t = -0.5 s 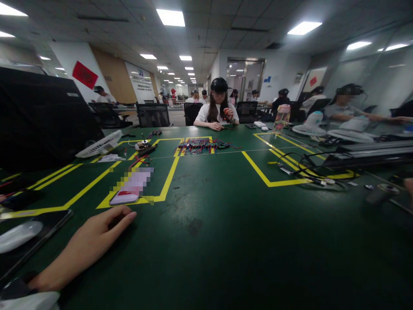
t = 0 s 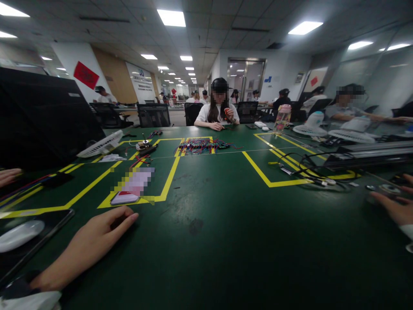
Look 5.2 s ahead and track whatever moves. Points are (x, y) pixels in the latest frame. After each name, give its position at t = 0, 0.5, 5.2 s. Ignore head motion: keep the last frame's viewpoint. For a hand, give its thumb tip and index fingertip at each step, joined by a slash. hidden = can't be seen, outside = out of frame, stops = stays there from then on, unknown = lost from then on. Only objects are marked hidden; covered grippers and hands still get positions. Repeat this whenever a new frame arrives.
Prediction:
small gray cylindrical motor with silver top: (383, 195) (349, 184) (370, 192)

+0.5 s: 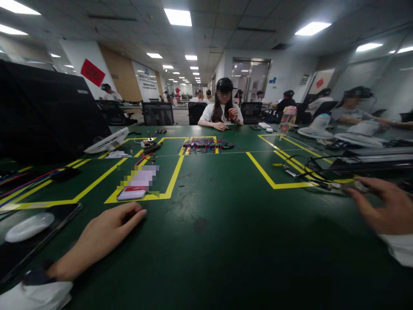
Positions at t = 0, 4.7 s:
small gray cylindrical motor with silver top: (357, 189) (377, 197)
right hand: (337, 195)/(340, 180) (378, 185)/(396, 191)

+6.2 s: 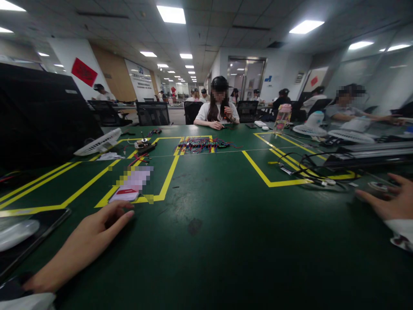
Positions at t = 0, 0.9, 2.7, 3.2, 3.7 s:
small gray cylindrical motor with silver top: (372, 192) (227, 218) (221, 222) (358, 186) (399, 199)
right hand: (355, 190)/(388, 176) (222, 231)/(222, 207) (221, 237)/(218, 202) (344, 180)/(357, 180) (309, 204)/(307, 192)

